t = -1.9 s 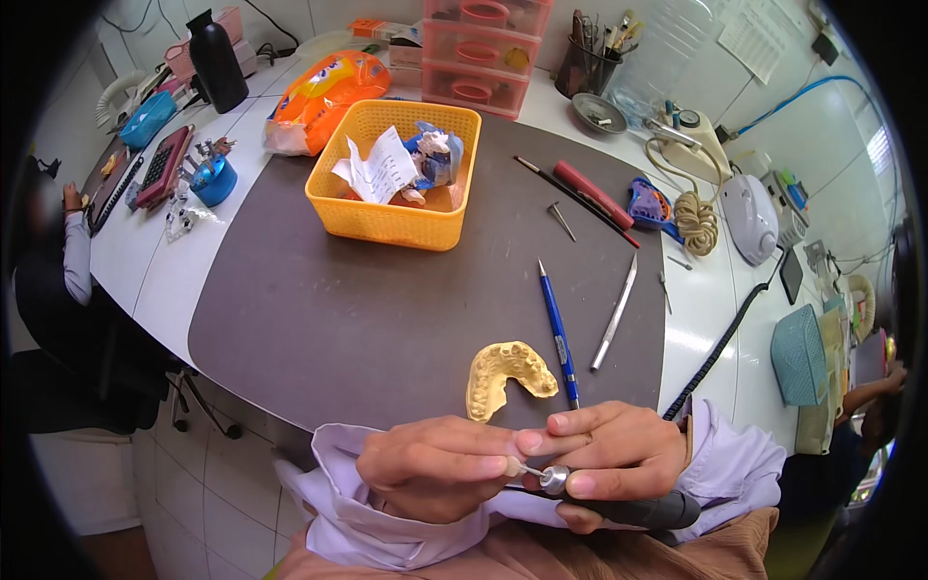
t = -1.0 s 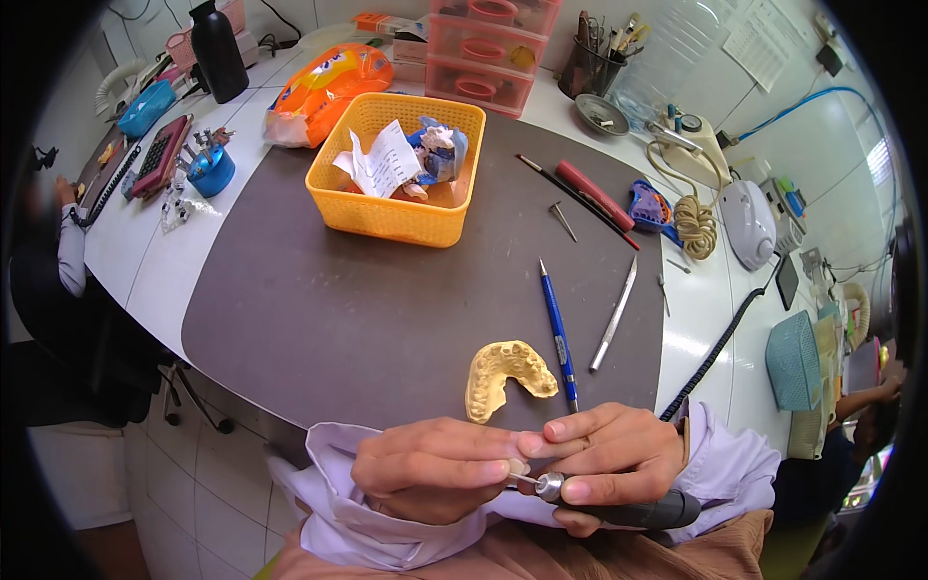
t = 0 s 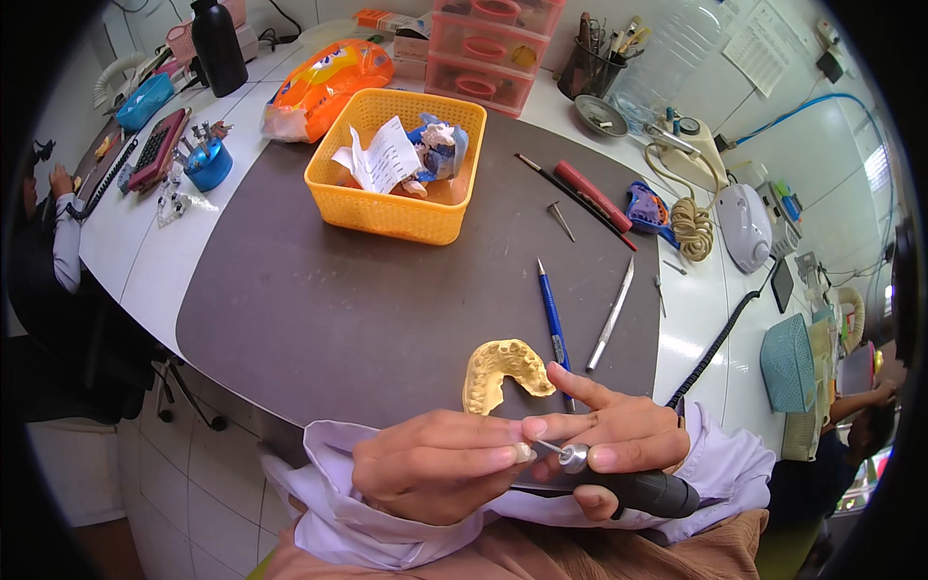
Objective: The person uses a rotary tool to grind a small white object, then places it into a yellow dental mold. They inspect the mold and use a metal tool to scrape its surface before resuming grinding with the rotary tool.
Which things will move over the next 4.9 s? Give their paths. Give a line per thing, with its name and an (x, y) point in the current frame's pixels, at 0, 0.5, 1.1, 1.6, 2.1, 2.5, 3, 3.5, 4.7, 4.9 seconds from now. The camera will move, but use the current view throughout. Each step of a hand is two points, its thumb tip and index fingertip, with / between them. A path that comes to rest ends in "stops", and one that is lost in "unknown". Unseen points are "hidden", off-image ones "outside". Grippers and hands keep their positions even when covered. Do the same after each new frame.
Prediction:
black rotary tool: (632, 486) (630, 493) (632, 486) (630, 490) (630, 489) (629, 492) (627, 493) (627, 496) (625, 503) (628, 507)
small white dental crown: (523, 452) (516, 472) (516, 470) (514, 472) (513, 474) (513, 475) (513, 475) (511, 476) (508, 473) (504, 466)
left hand: (528, 460)/(504, 453) (516, 461)/(443, 459) (508, 459)/(448, 472) (501, 459)/(429, 462) unknown
right hand: (566, 496)/(586, 459) (569, 510)/(578, 475) (560, 503)/(573, 472) (558, 501)/(566, 472) (557, 502)/(567, 475) (551, 499)/(563, 473) (556, 503)/(566, 477) (554, 506)/(564, 481) (553, 521)/(560, 485) (560, 528)/(563, 490)

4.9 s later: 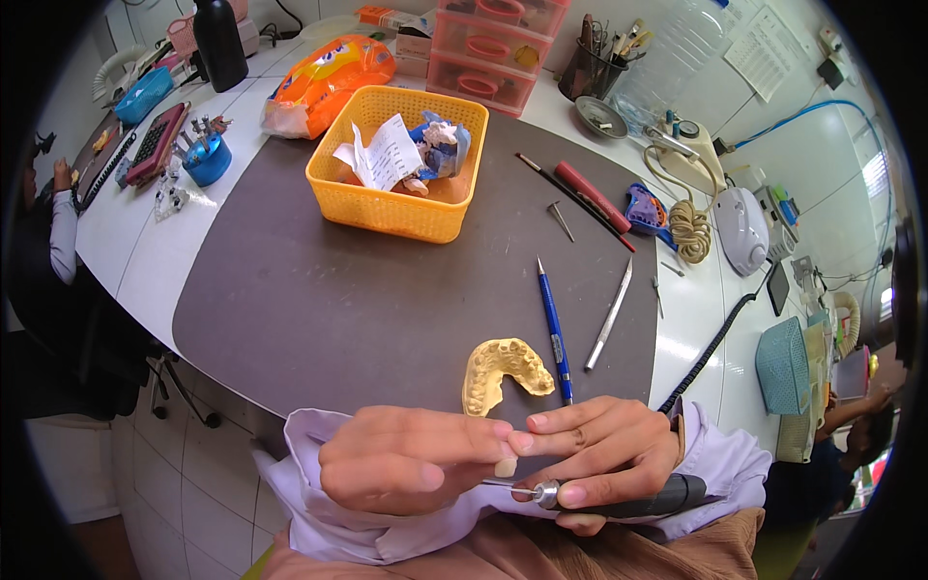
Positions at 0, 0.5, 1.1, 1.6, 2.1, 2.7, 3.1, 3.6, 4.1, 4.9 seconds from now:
right hand: (559, 525)/(562, 488) (546, 495)/(549, 477) (547, 495)/(553, 479) (548, 497)/(555, 483) (546, 497)/(552, 476) (546, 502)/(555, 485) (547, 501)/(554, 486) (542, 496)/(552, 483) (544, 497)/(553, 479) (553, 499)/(566, 481)

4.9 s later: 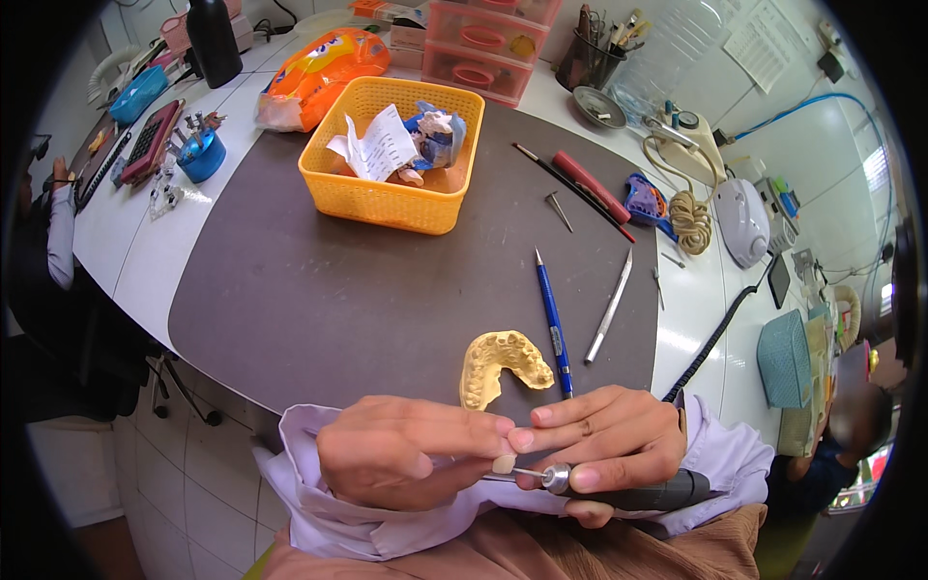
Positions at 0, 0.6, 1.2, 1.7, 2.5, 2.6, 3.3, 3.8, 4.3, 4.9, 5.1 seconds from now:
black rotary tool: (629, 494) (622, 492) (622, 494) (642, 443) (643, 367) (643, 370) (648, 362) stops
small white dental crown: (503, 463) (497, 452) (495, 453) (489, 439) (499, 512) (498, 489) (477, 530) (461, 556) (441, 548) (452, 533) (452, 516)
left hand: (500, 457)/(424, 442) (493, 448)/(408, 425) (491, 454)/(419, 419) (486, 436)/(388, 400) (493, 489)/(426, 509) (490, 478)/(431, 483) (497, 515)/(435, 558) (459, 533)/outside (437, 531)/(352, 575) (445, 522)/(374, 556) (441, 498)/(367, 534)
right hand: (553, 497)/(566, 479) (538, 484)/(541, 467) (533, 481)/(538, 470) (563, 428)/(584, 401) (658, 314)/(636, 295) (656, 317)/(634, 296) (515, 524)/(497, 515) (470, 554)/(468, 563) (473, 548)/(457, 534) (469, 533)/(459, 524) (456, 516)/(440, 505)

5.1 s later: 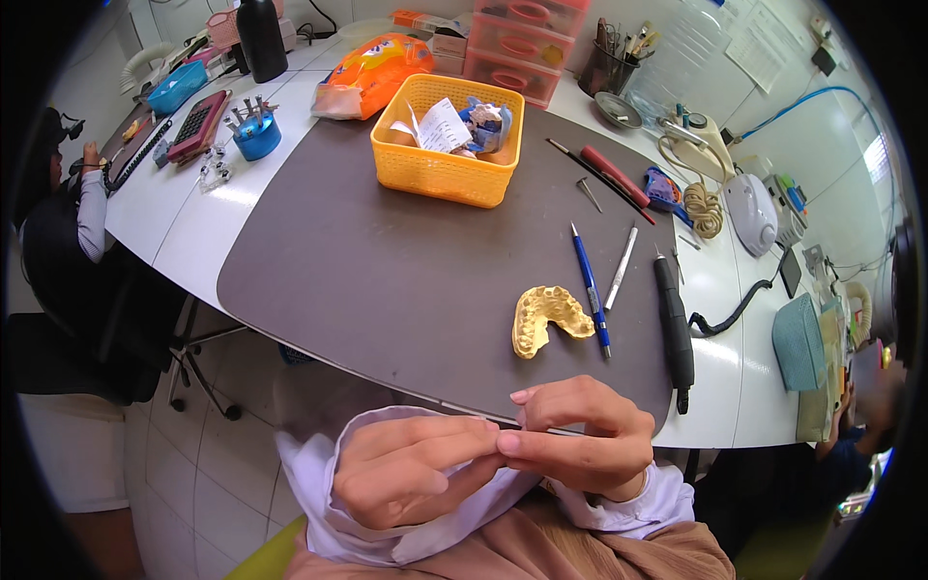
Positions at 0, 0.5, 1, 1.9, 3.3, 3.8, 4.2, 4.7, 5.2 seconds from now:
small white dental crown: (513, 450) (509, 411) hidden hidden hidden hidden (558, 347) (556, 383) (544, 392)
yellow dental mold: (548, 313) (548, 313) (548, 313) (548, 313) (545, 344) (544, 343) (537, 353) (543, 376) (536, 373)
left hand: (496, 442)/(440, 453) (501, 412)/(446, 433) (535, 421)/(490, 370) (452, 350)/(437, 316) (541, 352)/(519, 337) (537, 350)/(518, 338) (527, 369)/(511, 333) (526, 392)/(501, 350) (536, 384)/(511, 345)
right hand: (512, 458)/(503, 437) (501, 427)/(519, 390) (547, 386)/(547, 364) (590, 404)/(576, 383) (570, 342)/(579, 325) (569, 340)/(575, 327) (557, 364)/(568, 342) (547, 395)/(569, 348) (534, 407)/(556, 355)

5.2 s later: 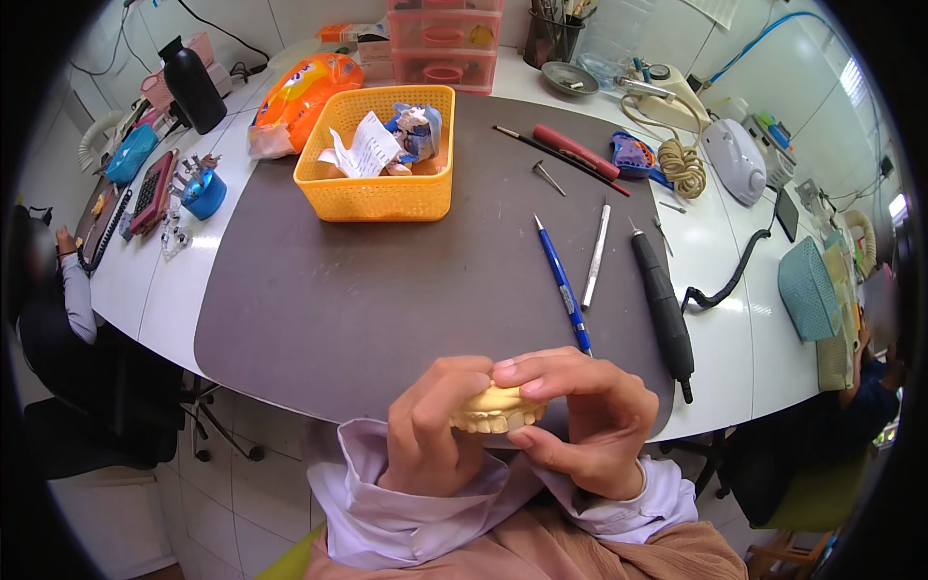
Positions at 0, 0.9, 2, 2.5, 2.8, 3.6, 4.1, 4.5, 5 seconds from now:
small white dental crown: (515, 420) (513, 432) hidden hidden hidden hidden hidden hidden (532, 356)
yellow dental mold: (497, 407) (498, 416) (498, 388) (499, 384) (498, 386) (500, 385) stops
left hand: (509, 409)/(470, 376) (498, 402)/(475, 384) (495, 384)/(499, 354) stops
right hand: (506, 437)/(517, 384) (506, 436)/(515, 414) (530, 369)/(537, 359) (524, 374)/(534, 360) (523, 374)/(534, 360) (534, 370)/(547, 346) (536, 364)/(551, 346) (524, 368)/(539, 329) (535, 370)/(542, 342)

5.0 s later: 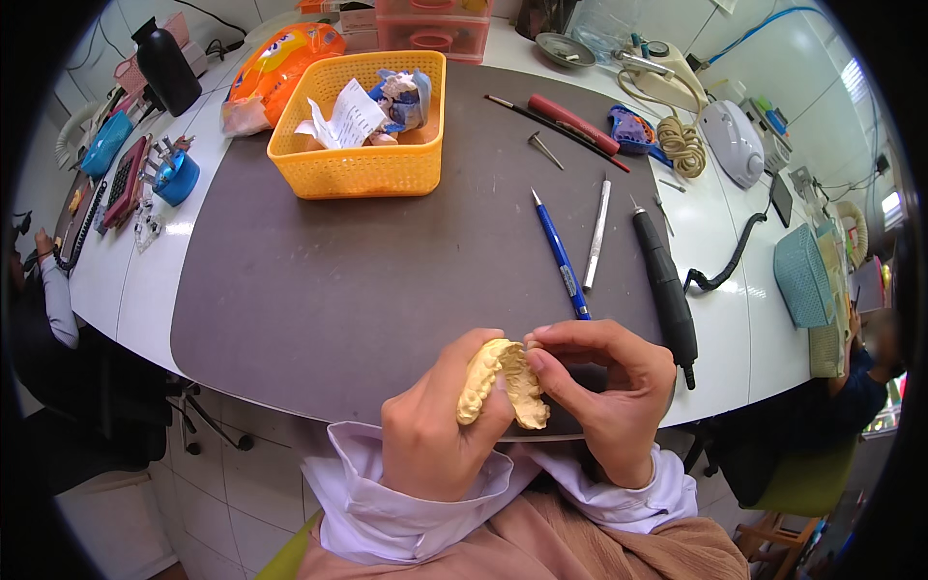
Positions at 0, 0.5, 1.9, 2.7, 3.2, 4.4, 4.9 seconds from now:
small white dental crown: (531, 344) hidden hidden hidden (513, 418) (500, 440) (502, 434)
yellow dental mold: (503, 373) (501, 376) (498, 377) (498, 371) (504, 404) (496, 417) (498, 412)
blue mechanical pencil: (563, 260) (542, 267) stops
right hand: (534, 359)/(541, 328) (531, 355)/(536, 343) (530, 354)/(541, 344) (534, 367)/(525, 331) (515, 416)/(528, 372) (510, 427)/(514, 379) (511, 421)/(517, 372)

